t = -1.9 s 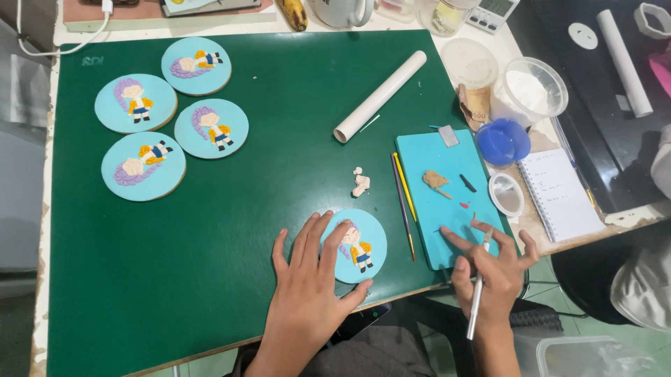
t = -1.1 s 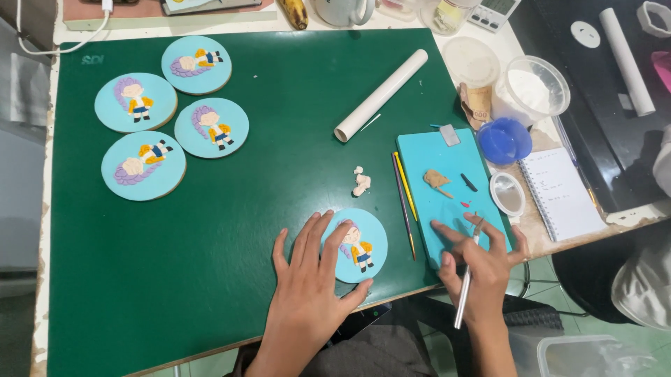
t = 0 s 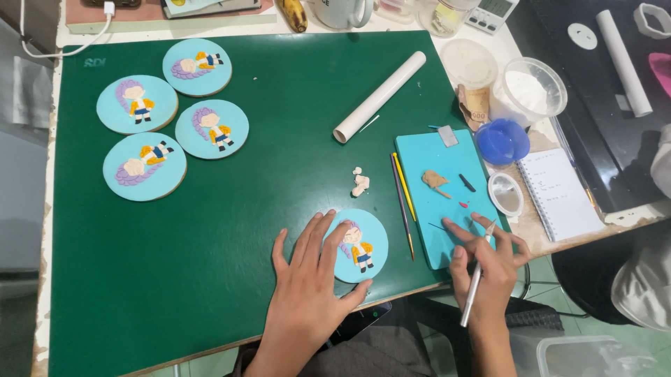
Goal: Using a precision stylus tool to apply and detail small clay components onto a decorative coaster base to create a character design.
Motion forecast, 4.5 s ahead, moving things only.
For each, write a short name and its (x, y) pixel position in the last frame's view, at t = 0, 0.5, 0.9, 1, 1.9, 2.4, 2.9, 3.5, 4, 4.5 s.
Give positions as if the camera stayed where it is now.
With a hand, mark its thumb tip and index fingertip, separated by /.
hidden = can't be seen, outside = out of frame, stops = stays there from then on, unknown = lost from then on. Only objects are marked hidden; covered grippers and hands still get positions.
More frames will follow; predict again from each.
silver craft knife: (477, 274) (487, 268) (474, 249) (471, 258) (423, 264) (425, 263) (425, 262) (436, 270) (441, 242) (434, 242)
round blue coaster with clay girl: (354, 245) (361, 256) (364, 263) stops
thin black clay strand: (438, 227) (439, 228) (436, 227) (429, 230) (375, 250) (377, 249) (377, 249) (375, 250) (376, 251) hidden
left hand: (367, 282)/(350, 227) (372, 294)/(357, 235) (370, 304)/(364, 242) (375, 307)/(364, 242) (377, 304)/(367, 252) (375, 300)/(371, 253) (374, 296)/(371, 257) (359, 280)/(349, 280) (372, 288)/(366, 256) (378, 294)/(368, 258)
right hand: (457, 242)/(463, 265) (456, 238)/(482, 268) (452, 236)/(470, 248) (438, 240)/(465, 256) (383, 249)/(414, 260) (385, 250)/(416, 260) (384, 249)/(415, 259) (414, 255)/(403, 242) (410, 247)/(398, 249) (402, 248)/(394, 249)

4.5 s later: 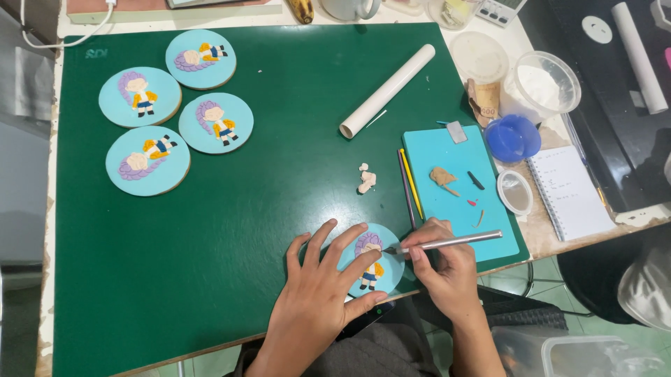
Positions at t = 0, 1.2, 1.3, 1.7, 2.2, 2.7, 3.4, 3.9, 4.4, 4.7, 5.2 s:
silver craft knife: (445, 242) (444, 241) (444, 242) (444, 243) (444, 243) (443, 243) (444, 243) (445, 245) (445, 246) (460, 265) (445, 294)
right hand: (412, 247)/(403, 248) (410, 248)/(402, 250) (410, 248)/(402, 250) (410, 248)/(403, 250) (409, 249)/(402, 250) (408, 249)/(402, 250) (412, 248)/(404, 250) (411, 250)/(404, 251) (410, 250)/(403, 252) (423, 260)/(415, 259) (414, 279)/(409, 281)

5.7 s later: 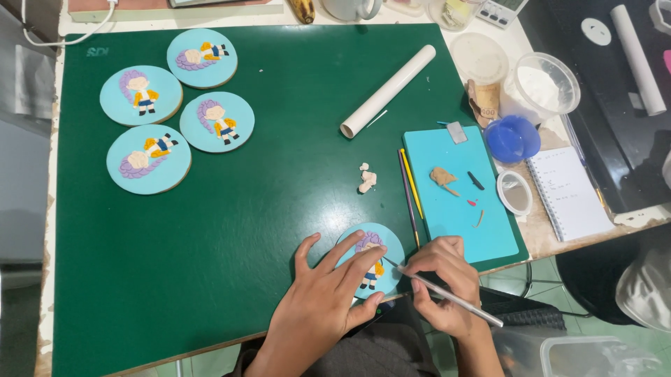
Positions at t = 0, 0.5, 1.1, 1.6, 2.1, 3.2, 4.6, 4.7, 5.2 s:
left hand: (381, 289)/(382, 255) (381, 288)/(383, 258) (380, 288)/(384, 255) (374, 283)/(383, 254) (372, 281)/(383, 254) (340, 262)/(354, 239) (360, 270)/(373, 250) (360, 270)/(370, 252) (358, 268)/(372, 243)

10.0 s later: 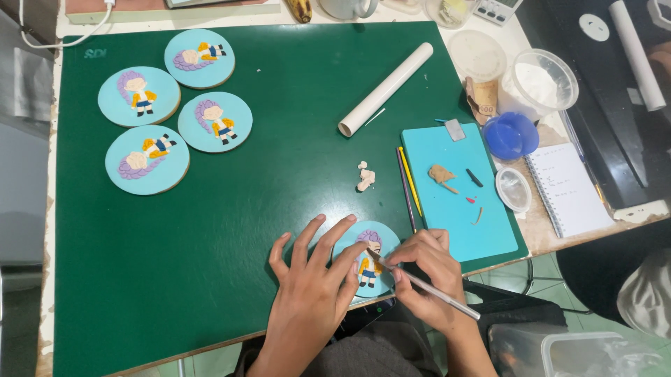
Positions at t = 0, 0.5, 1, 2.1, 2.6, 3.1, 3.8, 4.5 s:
silver craft knife: (424, 285) (425, 286) (425, 285) (439, 285) (452, 280) (460, 275) (375, 161) (385, 237)
small cream clay piece: (362, 164) (362, 164) (362, 164) (362, 164) (362, 164) (362, 164) (360, 163) (337, 248)
left hand: (352, 265)/(366, 250) (348, 265)/(362, 250) (349, 269)/(365, 253) (341, 271)/(368, 246) (339, 270)/(371, 244) (344, 269)/(364, 243) (366, 295)/(361, 231) (339, 254)/(337, 252)
right hand: (393, 269)/(386, 268) (394, 271)/(387, 269) (394, 271)/(389, 270) (411, 267)/(405, 265) (430, 258)/(421, 253) (446, 250)/(424, 234) (379, 175)/(369, 179) (346, 250)/(337, 242)

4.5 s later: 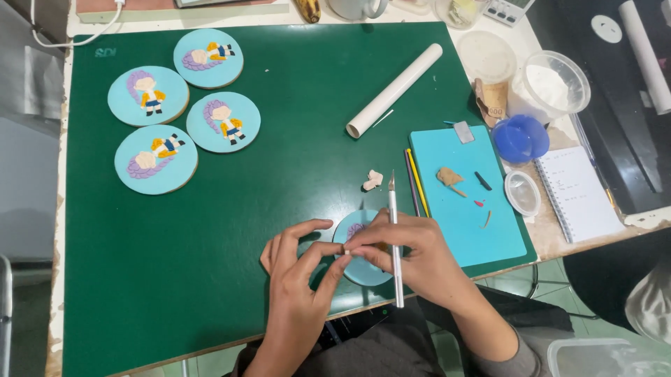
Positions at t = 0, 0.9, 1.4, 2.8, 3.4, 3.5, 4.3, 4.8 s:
silver craft knife: (395, 241) (402, 249) (399, 254) (393, 262) (389, 265) (388, 265) (389, 265) (393, 267)
small cream clay piece: (347, 251) (344, 251) (345, 253) (336, 253) (334, 252) (332, 252) (343, 259) (344, 257)
left hand: (348, 257)/(346, 254) (342, 258)/(344, 257) (346, 258)/(341, 266) (339, 260)/(333, 265) (339, 261)/(342, 256) (338, 262)/(341, 258) (337, 261)/(338, 263) (339, 260)/(339, 264)
right hand: (356, 253)/(346, 245) (362, 246)/(363, 246) (355, 250)/(357, 252) (351, 250)/(345, 254) (348, 255)/(337, 250) (347, 256)/(335, 251) (345, 258)/(348, 256) (349, 258)/(346, 254)

